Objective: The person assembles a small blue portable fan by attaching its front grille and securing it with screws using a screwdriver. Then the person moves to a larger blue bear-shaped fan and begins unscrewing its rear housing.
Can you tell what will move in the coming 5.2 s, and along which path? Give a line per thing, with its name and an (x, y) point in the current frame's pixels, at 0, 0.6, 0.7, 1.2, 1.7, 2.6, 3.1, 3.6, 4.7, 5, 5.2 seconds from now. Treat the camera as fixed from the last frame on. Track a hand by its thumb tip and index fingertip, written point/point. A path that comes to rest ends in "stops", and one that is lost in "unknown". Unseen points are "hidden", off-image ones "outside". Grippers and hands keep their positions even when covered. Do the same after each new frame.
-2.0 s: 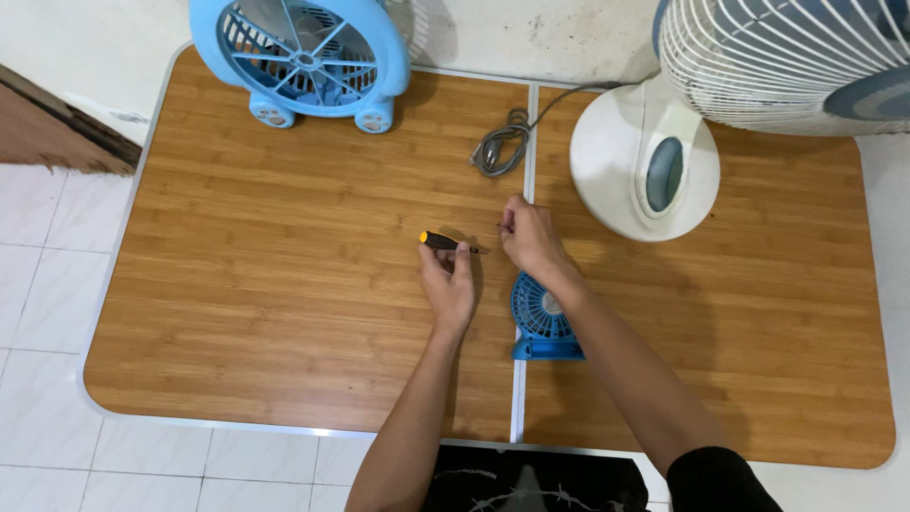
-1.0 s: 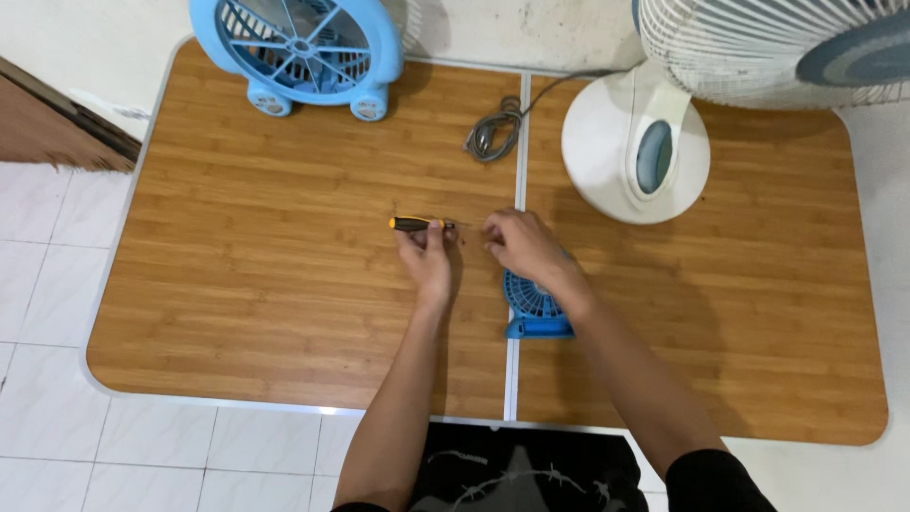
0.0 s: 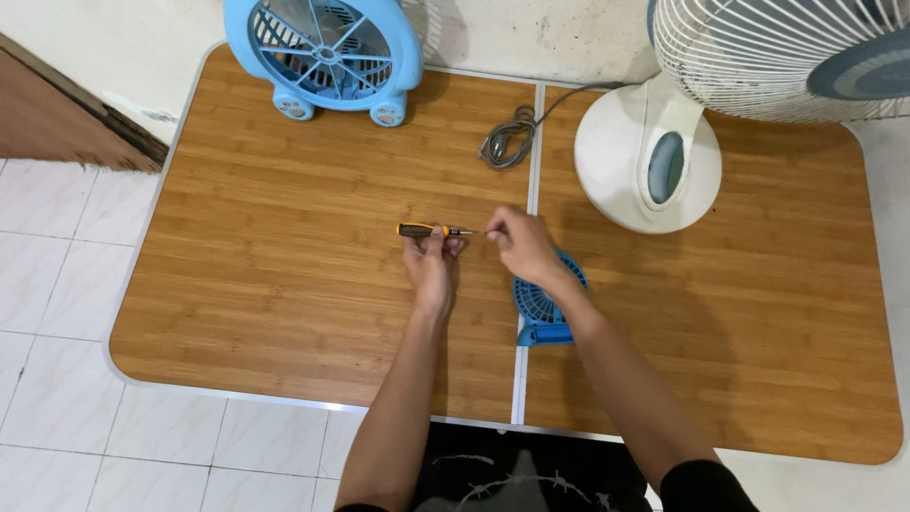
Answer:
black and orange screwdriver: (429, 230) (519, 233) (521, 234) (530, 236) (541, 222) (537, 223) (541, 230) (546, 231) stops
left hand: (436, 226)/(431, 223) (538, 241)/(525, 233) (541, 240)/(529, 231) (549, 243)/(538, 234) (544, 232)/(544, 214) (537, 237)/(538, 223) (539, 242)/(543, 225) (538, 242)/(539, 219) (541, 237)/(556, 206) (560, 238)/(558, 216) (566, 235)/(545, 212)
right hand: (498, 240)/(491, 237) (556, 256)/(572, 237) (558, 257)/(575, 238) (551, 255)/(564, 242) (541, 242)/(541, 224) (542, 239)/(535, 226) (559, 235)/(550, 211) (547, 226)/(541, 214) (541, 241)/(538, 226) stops

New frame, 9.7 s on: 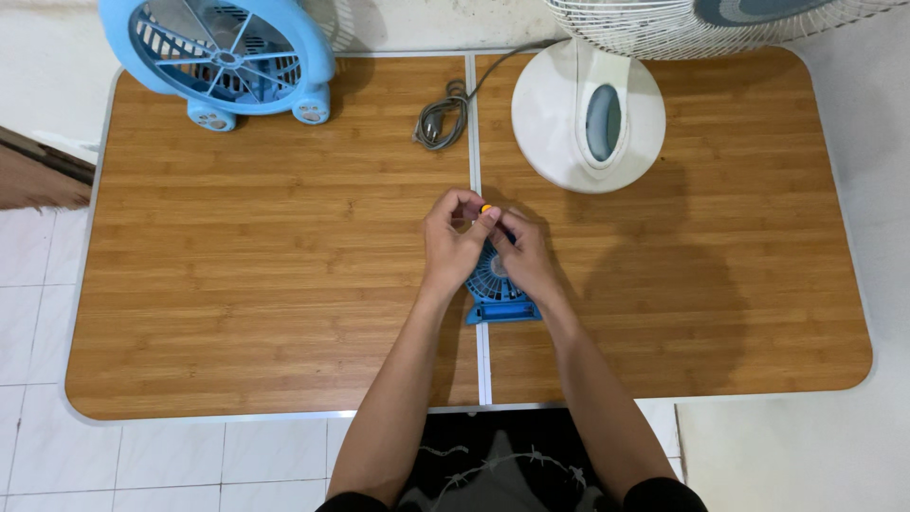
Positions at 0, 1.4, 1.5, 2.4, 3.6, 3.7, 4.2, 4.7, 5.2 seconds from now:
black and orange screwdriver: (486, 212) (488, 209) (488, 209) (486, 212) (485, 214) (486, 214) (488, 217) (463, 198) (464, 242)
left hand: (496, 209)/(483, 206) (497, 208)/(490, 201) (495, 208)/(489, 204) (494, 209)/(485, 207) (496, 215)/(484, 204) (503, 217)/(485, 199) (504, 216)/(485, 210) (471, 205)/(466, 180) (465, 252)/(463, 235)
right hand: (486, 224)/(479, 214) (492, 225)/(487, 220) (490, 224)/(488, 220) (490, 225)/(488, 219) (487, 225)/(488, 220) (489, 226)/(488, 217) (486, 226)/(491, 223) (483, 229)/(487, 199) (511, 257)/(522, 228)

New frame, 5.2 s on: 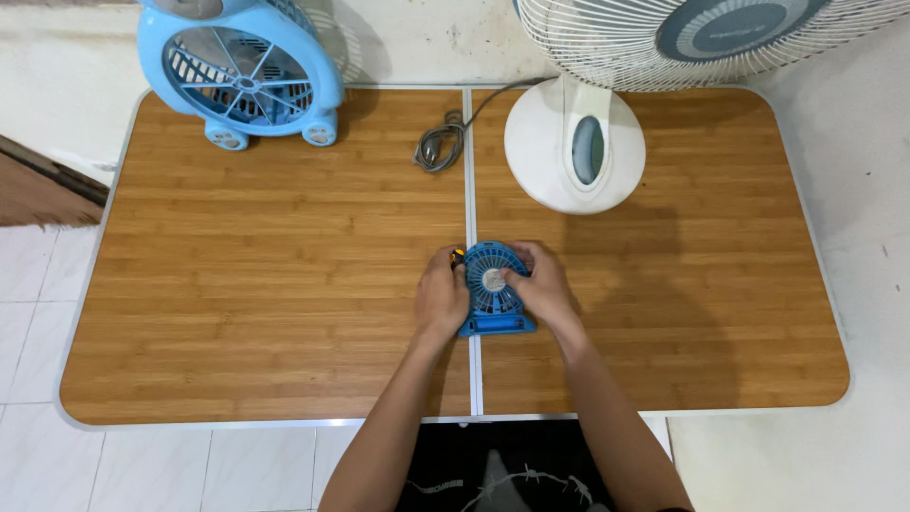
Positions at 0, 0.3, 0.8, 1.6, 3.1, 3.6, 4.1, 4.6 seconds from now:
black and orange screwdriver: (458, 257) (443, 241) (485, 255) (445, 244) (453, 146) (407, 180) (299, 153) (253, 118)
small blue portable fan: (495, 287) (482, 284) (491, 239) (490, 240) (492, 143) stops
left hand: (458, 266)/(456, 251) (447, 248)/(442, 230) (511, 292)/(482, 238) (489, 269)/(464, 231) (474, 157)/(460, 123) (431, 176)/(422, 161) (323, 138)/(294, 126) (277, 103)/(222, 86)
right hand: (503, 273)/(513, 246) (493, 277)/(497, 253) (501, 243)/(522, 226) (496, 265)/(513, 210) (512, 166)/(527, 138) (503, 183)/(514, 161) (368, 135)/(371, 81) (320, 98)/(339, 42)

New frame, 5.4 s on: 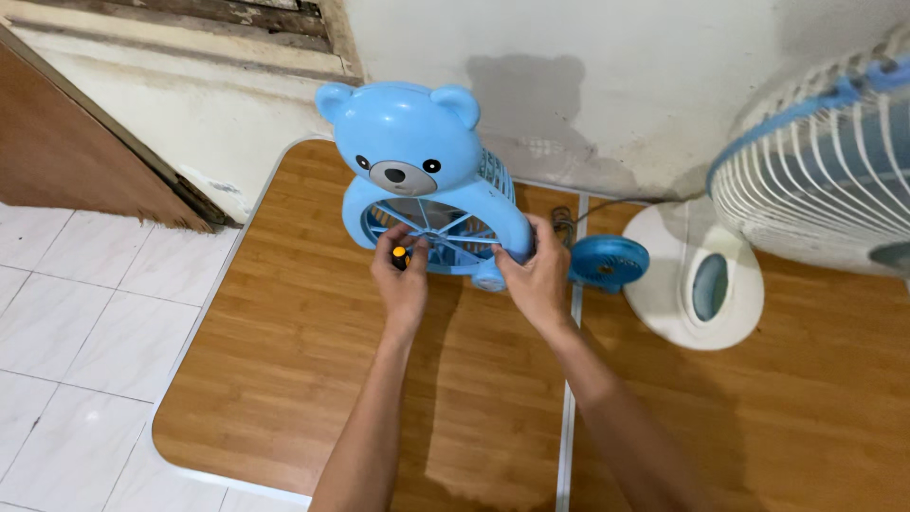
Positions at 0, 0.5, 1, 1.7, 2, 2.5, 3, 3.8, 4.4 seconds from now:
black and orange screwdriver: (400, 259) (449, 323) (472, 348) (477, 370) (479, 379) (470, 379) (464, 365) (461, 343) (468, 345)
blue bear-shaped fan: (431, 199) (498, 281) (586, 340) (661, 377) (644, 373) (626, 364) (612, 370) (590, 378) (595, 382)
left hand: (423, 239)/(412, 225) (470, 309)/(462, 296) (497, 325)/(481, 313) (516, 321)/(526, 335) (486, 319)/(503, 326) (482, 328)/(490, 337) (491, 342)/(493, 341) (496, 345)/(486, 326) (506, 345)/(480, 326)
right hand: (496, 245)/(516, 221) (563, 328)/(589, 300) (655, 394)/(688, 366) (735, 455)/(771, 433) (683, 459)/(711, 432) (736, 388)/(763, 335) (690, 436)/(736, 349) (653, 454)/(710, 387) (667, 338)/(679, 319)

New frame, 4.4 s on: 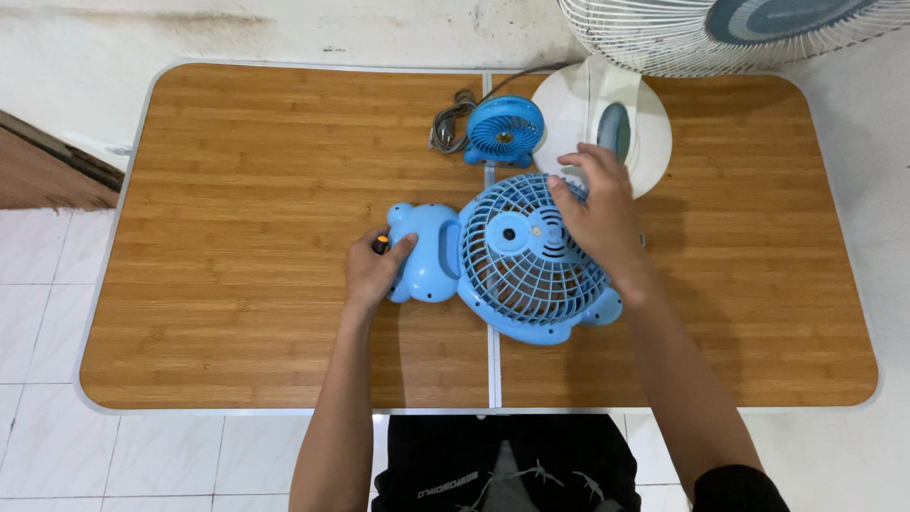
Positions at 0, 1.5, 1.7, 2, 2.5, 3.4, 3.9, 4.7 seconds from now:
black and orange screwdriver: (381, 246) (380, 201) (397, 185) (398, 185) (404, 188) (413, 197) (412, 190) (410, 189)
blue bear-shaped fan: (515, 257) (539, 267) stops
left hand: (415, 236)/(394, 228) (389, 215)/(389, 190) (407, 197)/(396, 168) (407, 198)/(398, 164) (409, 200)/(403, 170) (405, 208)/(408, 168) (417, 202)/(411, 182) (409, 207)/(406, 163)
right hand: (551, 181)/(562, 160) (471, 194)/(467, 180) (424, 172)/(418, 166) (404, 177)/(397, 168) (404, 196)/(404, 177) (417, 194)/(400, 185) (407, 192)/(414, 174) (415, 185)/(399, 182)

